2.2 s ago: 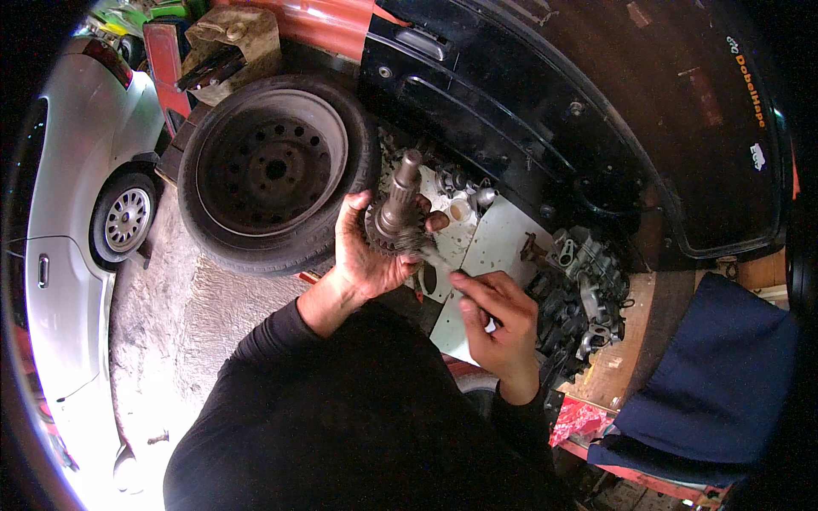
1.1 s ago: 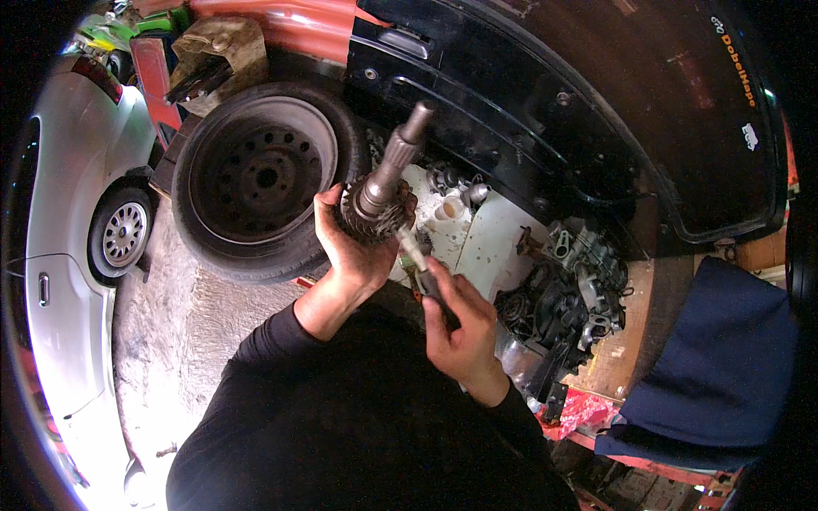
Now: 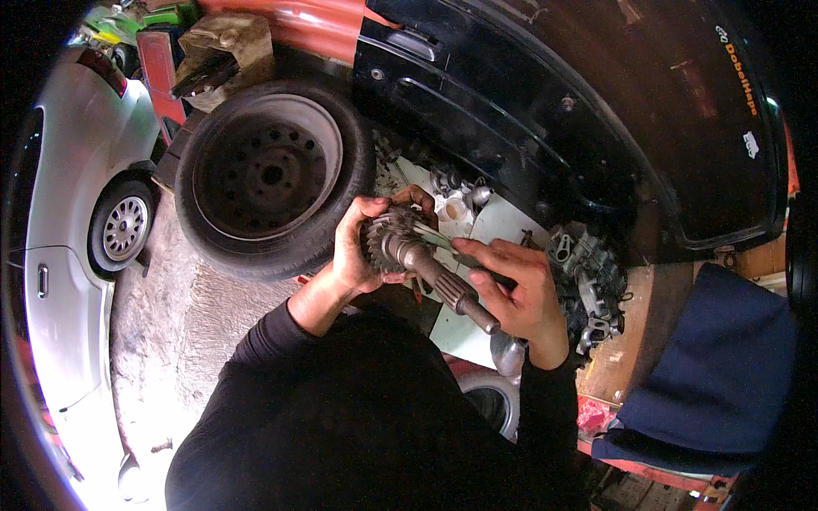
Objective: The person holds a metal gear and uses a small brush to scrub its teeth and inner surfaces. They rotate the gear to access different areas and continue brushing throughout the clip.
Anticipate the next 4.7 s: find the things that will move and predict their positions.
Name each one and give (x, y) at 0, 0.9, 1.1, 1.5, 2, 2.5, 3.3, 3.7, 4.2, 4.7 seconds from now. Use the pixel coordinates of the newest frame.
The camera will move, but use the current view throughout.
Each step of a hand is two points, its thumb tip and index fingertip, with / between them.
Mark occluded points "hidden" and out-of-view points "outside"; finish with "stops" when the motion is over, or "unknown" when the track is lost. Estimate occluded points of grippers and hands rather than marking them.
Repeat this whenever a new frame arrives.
metal gear with splined shaft: (414, 255) (385, 258) (371, 246) (378, 219) (390, 187) (370, 173) (391, 191) (384, 204) (387, 244) (396, 229)
small dark-handled brush: (460, 253) (491, 248) (457, 241) (451, 266) (414, 269) (451, 243) (419, 254) (471, 259) (490, 275) (474, 275)
left hand: (371, 195)/(424, 208) (353, 193)/(412, 206) (341, 180)/(405, 188) (321, 176)/(382, 174) (309, 187)/(340, 167) (298, 183)/(328, 163) (320, 188)/(364, 170) (343, 184)/(410, 187) (370, 218)/(417, 227) (350, 203)/(402, 207)
right hand: (472, 275)/(455, 237) (518, 267)/(493, 241) (485, 272)/(463, 239) (478, 284)/(463, 245) (427, 301)/(418, 259) (452, 277)/(444, 240) (436, 281)/(430, 248) (454, 282)/(464, 248) (477, 290)/(476, 265) (472, 299)/(469, 270)

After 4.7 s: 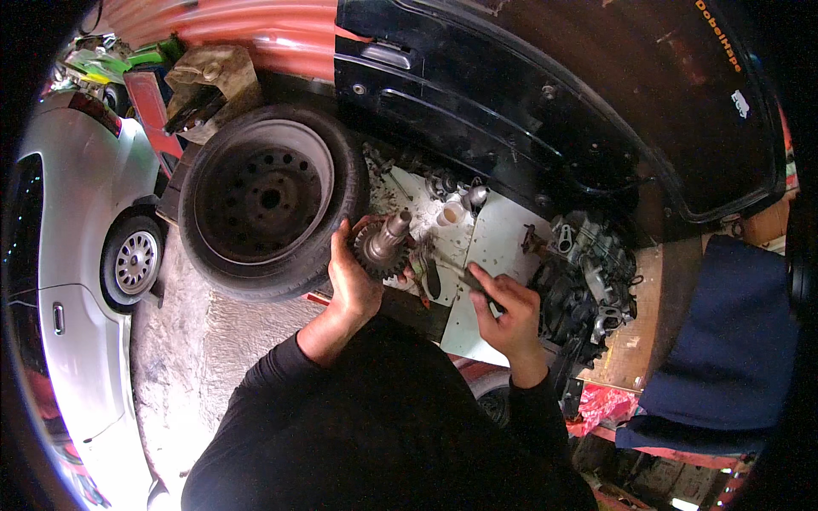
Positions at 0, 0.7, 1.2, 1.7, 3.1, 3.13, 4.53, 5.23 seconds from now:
metal gear with splined shaft: (387, 240) (387, 269) (404, 283) (396, 245) (377, 272) (375, 270) (384, 276) (358, 236)
small dark-handled brush: (468, 277) (446, 270) (466, 269) (481, 281) (435, 310) (439, 305) (453, 283) (417, 286)
left hand: (340, 221)/(391, 218) (358, 224)/(401, 230) (372, 232)/(414, 247) (354, 222)/(398, 221) (322, 241)/(374, 227) (320, 239)/(373, 225) (340, 237)/(384, 226) (331, 229)/(371, 212)
right hand: (469, 301)/(462, 274) (461, 289)/(452, 253) (487, 281)/(472, 261) (485, 300)/(479, 274) (450, 318)/(439, 297) (454, 319)/(443, 297) (464, 297)/(458, 269) (428, 310)/(427, 273)

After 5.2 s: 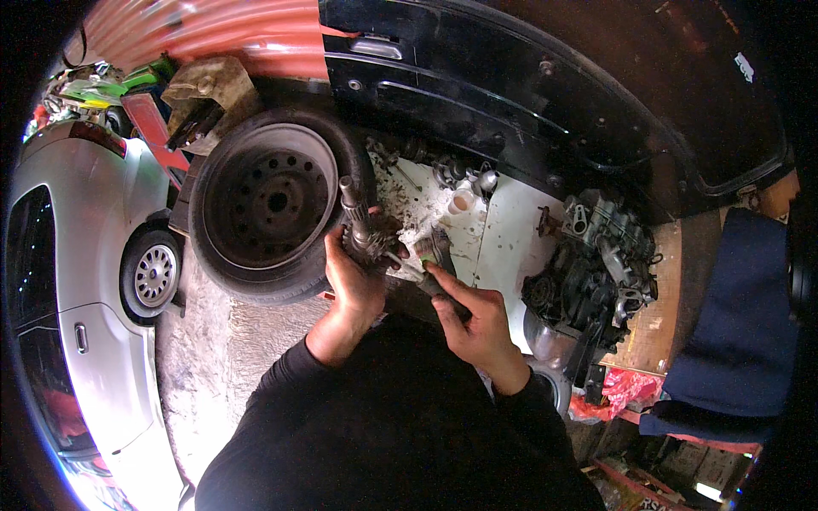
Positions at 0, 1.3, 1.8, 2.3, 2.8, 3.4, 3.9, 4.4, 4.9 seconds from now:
metal gear with splined shaft: (362, 233) (409, 246) (412, 238) (404, 250) (424, 271) (392, 241) (389, 262) (370, 257) (379, 266)
small dark-handled brush: (423, 280) (496, 258) (473, 280) (502, 263) (552, 220) (474, 281) (457, 277) (470, 281) (459, 285)
left hand: (334, 229)/(373, 208) (362, 230)/(393, 222) (369, 226)/(399, 221) (401, 270)/(403, 224) (383, 241)/(420, 249) (352, 250)/(362, 232) (352, 279)/(351, 245) (335, 282)/(326, 242) (341, 298)/(333, 251)
right hand: (435, 304)/(432, 266) (506, 283)/(495, 245) (489, 302)/(472, 270) (513, 281)/(514, 240) (548, 242)/(560, 207) (476, 298)/(485, 265) (460, 299)/(466, 264) (459, 309)/(471, 274) (452, 311)/(463, 274)

